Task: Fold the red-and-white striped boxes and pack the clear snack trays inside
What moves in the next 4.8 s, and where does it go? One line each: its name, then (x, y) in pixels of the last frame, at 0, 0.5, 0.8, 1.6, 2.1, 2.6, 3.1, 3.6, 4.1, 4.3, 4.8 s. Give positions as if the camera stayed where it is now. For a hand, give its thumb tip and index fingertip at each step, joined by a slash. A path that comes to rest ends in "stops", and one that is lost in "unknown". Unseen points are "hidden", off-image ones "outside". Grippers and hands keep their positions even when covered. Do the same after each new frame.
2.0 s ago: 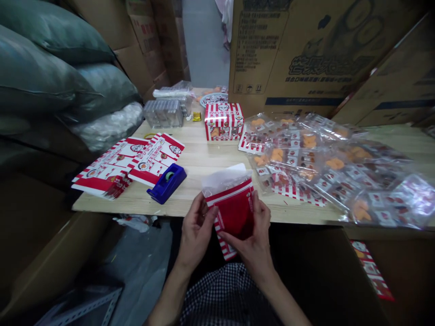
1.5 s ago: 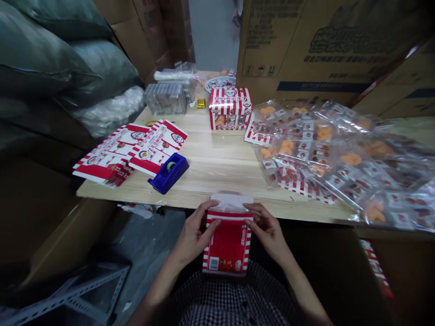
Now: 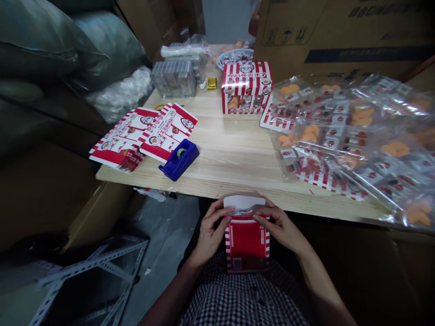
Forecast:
red-and-white striped box: (247, 237) (246, 234) (238, 248) (237, 248) (236, 250) (235, 248) (234, 252) (235, 251) (235, 248) (238, 251) (236, 246)
left hand: (228, 218)/(234, 211) (224, 205)/(231, 205) (221, 214)/(224, 223) (222, 209)/(232, 208) (233, 213)/(240, 207) (231, 211)/(237, 209) (226, 216)/(234, 213) (226, 214)/(237, 209) (228, 221)/(236, 210) (227, 216)/(232, 208) (181, 186)/(174, 176)
right hand: (254, 217)/(248, 222) (266, 213)/(265, 205) (258, 220)/(258, 223) (256, 215)/(244, 208) (247, 215)/(240, 210) (244, 211)/(237, 209) (251, 219)/(238, 206) (247, 218)/(237, 209) (252, 221)/(238, 210) (256, 220)/(243, 212) (249, 219)/(242, 212)

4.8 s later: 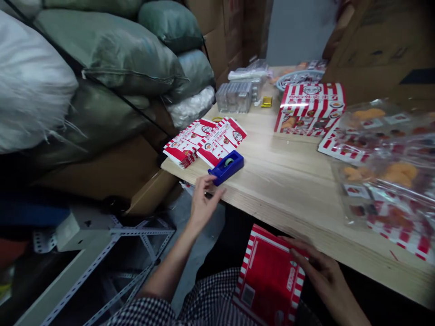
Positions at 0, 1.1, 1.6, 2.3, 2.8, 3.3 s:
red-and-white striped box: (271, 276) (277, 271) (327, 261) (333, 257) (349, 250) outside
left hand: (227, 192)/(221, 181) (211, 177)/(210, 180) (280, 248)/(281, 234) (325, 252)/(288, 203) (339, 251)/(332, 222) outside
right hand: (292, 252)/(282, 241) (306, 252)/(298, 234) (340, 292)/(338, 280) (342, 272)/(354, 254) (367, 267)/(385, 247) unknown

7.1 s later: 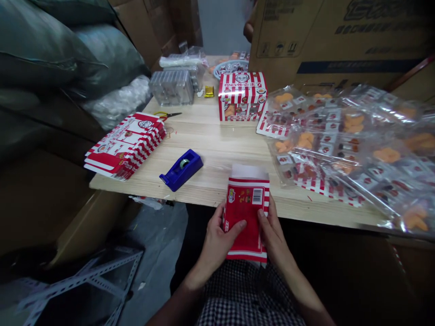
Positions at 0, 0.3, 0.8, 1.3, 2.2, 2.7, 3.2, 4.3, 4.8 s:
red-and-white striped box: (247, 216) (245, 222) (248, 221) (248, 224) (250, 220) (246, 230) (244, 235) (240, 247) (240, 243)
left hand: (245, 221)/(236, 204) (234, 215)/(228, 200) (239, 218)/(233, 200) (242, 219)/(239, 207) (237, 211)/(227, 186) (228, 206)/(220, 186) (221, 205)/(222, 194) (220, 207)/(225, 209) (224, 199)/(225, 202)

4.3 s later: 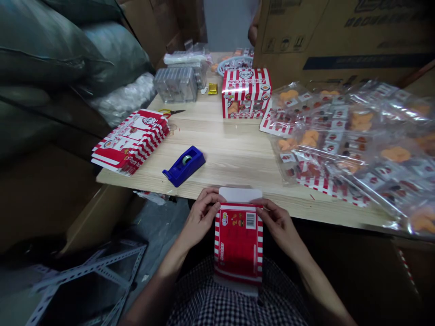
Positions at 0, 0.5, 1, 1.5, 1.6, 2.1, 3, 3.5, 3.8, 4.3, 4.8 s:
red-and-white striped box: (239, 240) (241, 236) (242, 237) (244, 243) (243, 244) (247, 246) (249, 248) (252, 253) (251, 246) (251, 220) (245, 227)
left hand: (221, 202)/(226, 203) (225, 194)/(226, 197) (227, 196)/(224, 185) (229, 198)/(234, 193) (229, 201)/(237, 197) (235, 204)/(241, 199) (238, 204)/(244, 201) (242, 219)/(252, 208) (238, 202)/(241, 188) (237, 218)/(243, 207) (190, 193)/(191, 182)
right hand: (259, 208)/(252, 202) (254, 199)/(250, 193) (258, 200)/(255, 197) (257, 203)/(257, 186) (257, 204)/(252, 199) (257, 205)/(249, 199) (258, 207)/(253, 207) (269, 217)/(260, 211) (268, 207)/(261, 198) (282, 191)/(280, 183) (270, 194)/(268, 186)

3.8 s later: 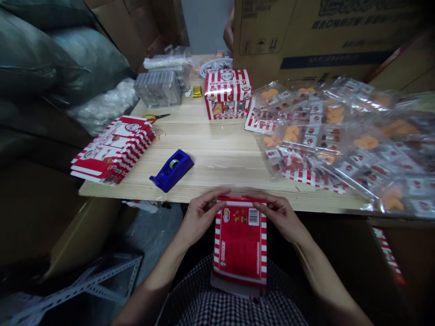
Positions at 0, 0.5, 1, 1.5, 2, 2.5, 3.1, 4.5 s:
red-and-white striped box: (240, 244) (240, 218) (235, 226) (235, 231) (228, 230) (230, 220) (231, 224) (230, 197)
left hand: (226, 202)/(228, 188) (226, 217)/(232, 207) (178, 198)/(179, 186) (161, 177)/(158, 181) (152, 184)/(155, 186) (169, 203)/(172, 199) (230, 227)/(206, 189) (218, 193)/(222, 187)
right hand: (255, 203)/(248, 195) (267, 187)/(265, 179) (256, 191)/(255, 183) (255, 198)/(254, 189) (250, 197)/(249, 188) (261, 213)/(256, 203) (246, 228)/(239, 222) (255, 176)/(253, 171)

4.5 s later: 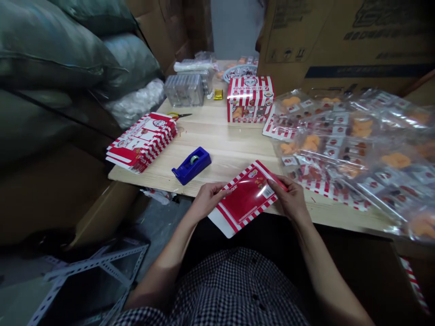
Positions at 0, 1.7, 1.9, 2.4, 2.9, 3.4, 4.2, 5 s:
red-and-white striped box: (245, 197) (248, 174) (235, 179) (242, 179) (244, 193) (244, 197) (234, 202) (239, 211)
clear snack tray: (332, 149) (373, 121) (279, 158) (168, 201) (191, 205) (206, 202) (215, 186) (240, 198)
left hand: (234, 192)/(238, 188) (284, 190)/(264, 159) (260, 174)/(256, 164) (152, 211)/(146, 201) (178, 198)/(176, 190) (203, 195)/(196, 184) (213, 199)/(219, 183) (232, 216)/(232, 199)
right hand: (272, 181)/(270, 176) (374, 145)/(378, 154) (295, 174)/(294, 171) (252, 198)/(227, 168) (249, 219)/(226, 183) (238, 220)/(225, 185) (223, 221)/(229, 178) (257, 228)/(282, 195)

